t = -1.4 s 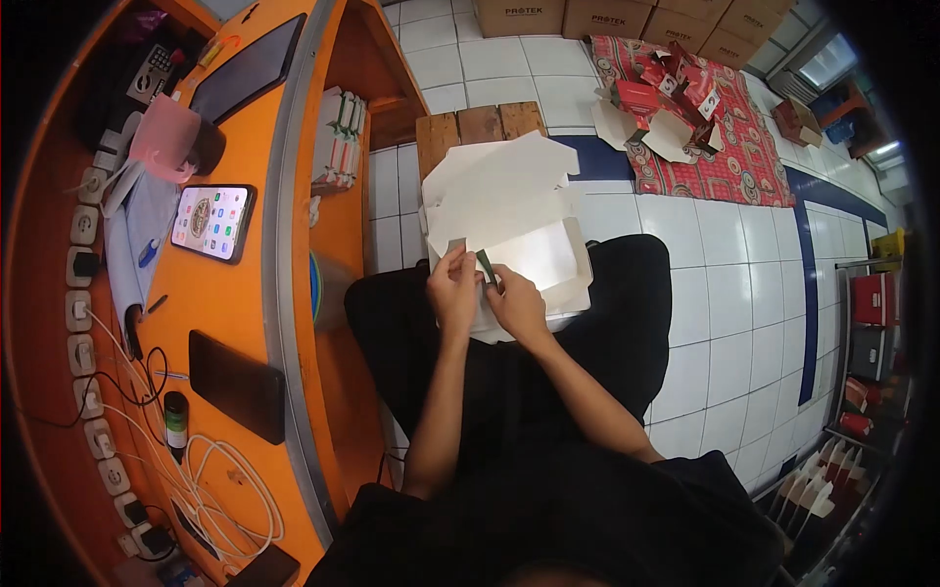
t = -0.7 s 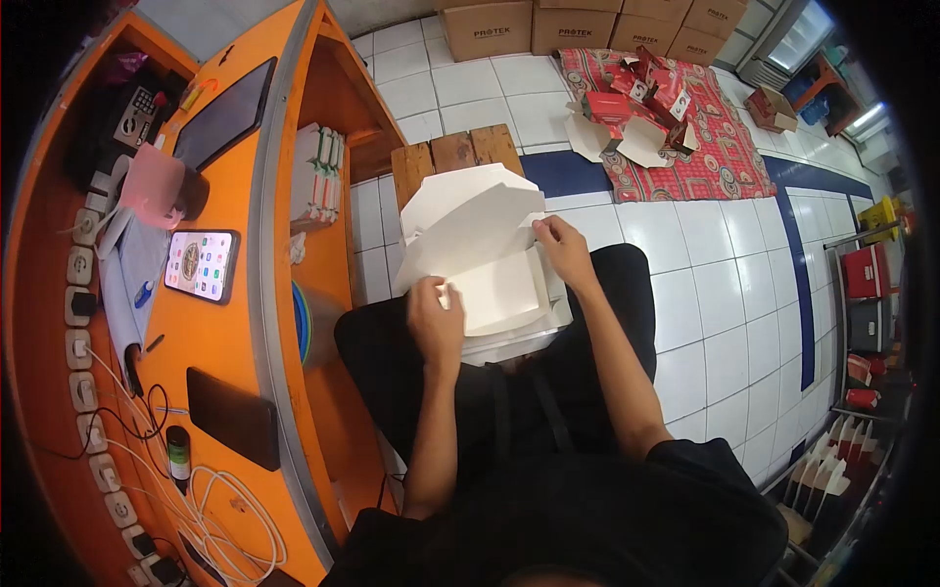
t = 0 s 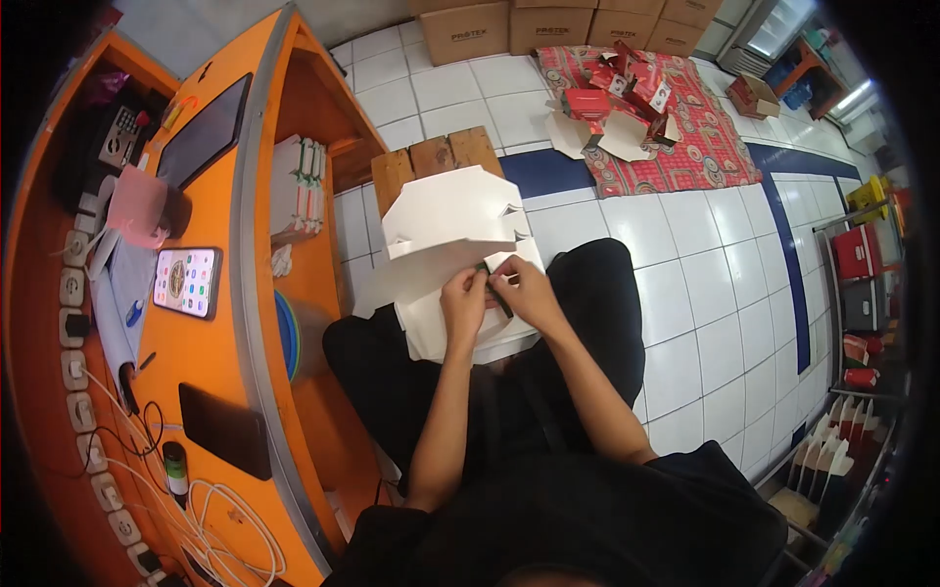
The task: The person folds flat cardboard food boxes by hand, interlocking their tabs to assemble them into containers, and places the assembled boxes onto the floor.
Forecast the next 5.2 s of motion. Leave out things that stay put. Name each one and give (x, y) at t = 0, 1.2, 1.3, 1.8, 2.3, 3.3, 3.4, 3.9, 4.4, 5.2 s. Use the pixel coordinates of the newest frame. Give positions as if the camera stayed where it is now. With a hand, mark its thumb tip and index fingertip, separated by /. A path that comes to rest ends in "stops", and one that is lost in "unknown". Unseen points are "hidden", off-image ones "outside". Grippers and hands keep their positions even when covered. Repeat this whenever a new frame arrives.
white and green cardboard food box: (448, 213) (458, 259) (454, 259) (449, 263) (446, 249) (444, 259) (436, 259) (415, 255) (429, 242) (469, 269)
left hand: (481, 271)/(486, 271) (436, 318)/(420, 287) (434, 324)/(430, 290) (488, 276)/(480, 274) (497, 273)/(501, 265) (403, 273)/(406, 275) (412, 275)/(427, 276) (443, 265)/(439, 262) (463, 270)/(458, 264) (437, 287)/(435, 280)
right hand: (493, 277)/(498, 269) (511, 291)/(519, 257) (507, 299)/(515, 264) (514, 307)/(509, 275) (521, 300)/(523, 280) (532, 290)/(528, 271) (533, 289)/(528, 269) (500, 304)/(504, 273) (481, 301)/(488, 298) (461, 312)/(460, 298)

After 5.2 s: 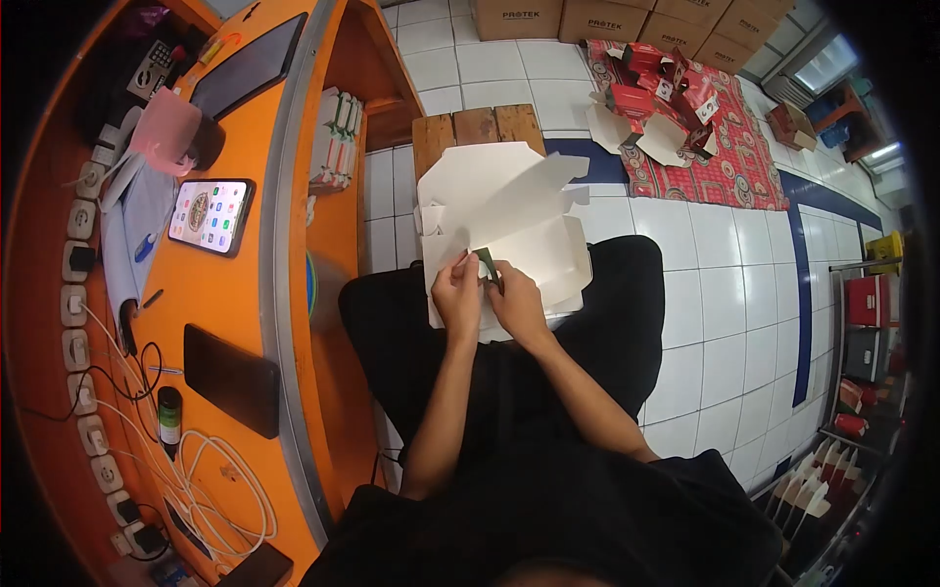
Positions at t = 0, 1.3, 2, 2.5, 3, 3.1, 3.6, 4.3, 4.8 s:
white and green cardboard food box: (526, 238) (494, 257) (648, 64) stops
white and green cardboard food box: (463, 191) (463, 191) (497, 234) (496, 235) (493, 234) (494, 233) (498, 226) stops
left hand: (471, 255)/(469, 249) (523, 254)/(529, 261) (440, 275)/(414, 267) (455, 286)/(427, 268) (494, 300)/(477, 269) (494, 296)/(474, 267) (529, 248)/(531, 251) (542, 251)/(540, 244) (430, 251)/(423, 244)
right hand: (491, 285)/(492, 270) (533, 261)/(539, 251) (557, 255)/(586, 237) (564, 267)/(574, 242) (527, 294)/(537, 261) (532, 293)/(539, 262) (571, 286)/(589, 258) (555, 275)/(556, 271) (565, 272)/(567, 254)

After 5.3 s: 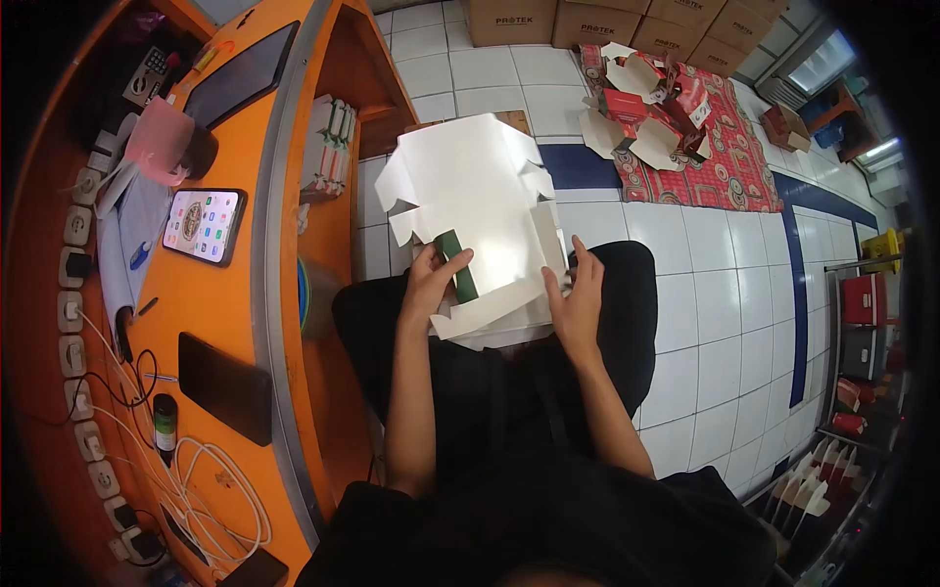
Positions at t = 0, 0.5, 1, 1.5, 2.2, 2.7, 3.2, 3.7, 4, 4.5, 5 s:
white and green cardboard food box: (473, 227) (469, 206) (493, 229) (520, 251) (493, 246) (484, 259) (591, 120) (648, 78) stops
white and green cardboard food box: hidden hidden hidden (479, 181) (479, 181) (479, 181) (479, 181) (488, 243) (485, 242) (486, 242) (480, 235)
left hand: (470, 252)/(463, 244) (485, 244)/(473, 238) (438, 238)/(446, 249) (476, 278)/(469, 283) (536, 269)/(516, 261) (525, 265)/(528, 275) (422, 250)/(436, 251) (446, 292)/(418, 272) (463, 304)/(453, 271) (512, 263)/(493, 250) (518, 253)/(519, 249)
right hand: (551, 270)/(563, 246) (508, 279)/(517, 280) (486, 305)/(491, 291) (478, 291)/(478, 266) (557, 234)/(561, 240) (539, 264)/(544, 268) (646, 163)/(633, 165) (538, 282)/(568, 251) (531, 276)/(550, 245) (522, 292)/(533, 262) (559, 285)/(560, 275)

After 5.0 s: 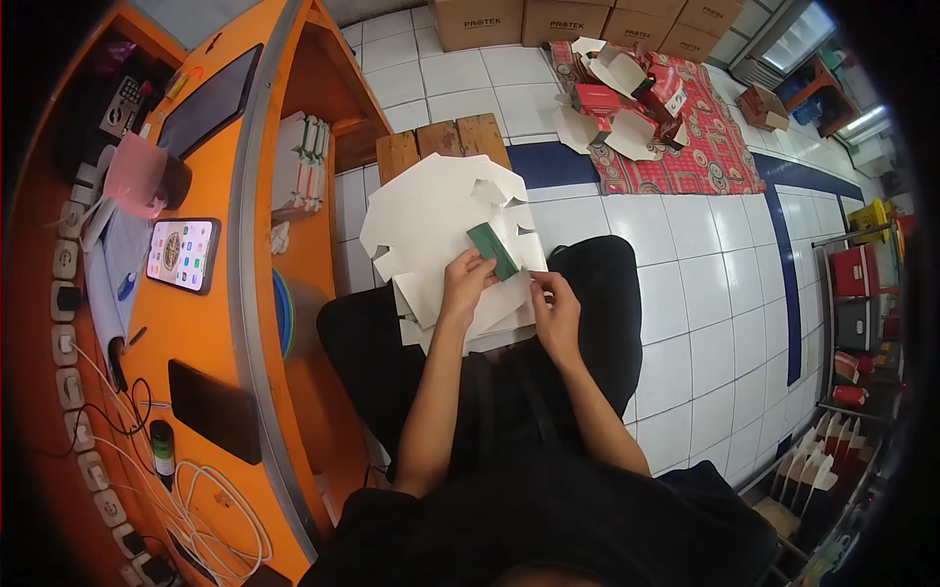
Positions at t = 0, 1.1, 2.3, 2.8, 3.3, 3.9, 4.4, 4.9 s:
white and green cardboard food box: (452, 242) (454, 241) (444, 244) (435, 235) (457, 247) (490, 257) (469, 263) (452, 273)
left hand: (493, 257)/(494, 252) (501, 263)/(499, 253) (440, 275)/(438, 272) (454, 265)/(450, 261) (397, 258)/(414, 257) (449, 286)/(449, 288) (461, 275)/(446, 277) (495, 271)/(499, 275)
right hand: (537, 285)/(537, 276) (520, 284)/(522, 278) (528, 282)/(528, 261) (480, 304)/(488, 301) (468, 318)/(472, 308) (456, 304)/(455, 279) (528, 227)/(533, 231) (507, 266)/(513, 272)

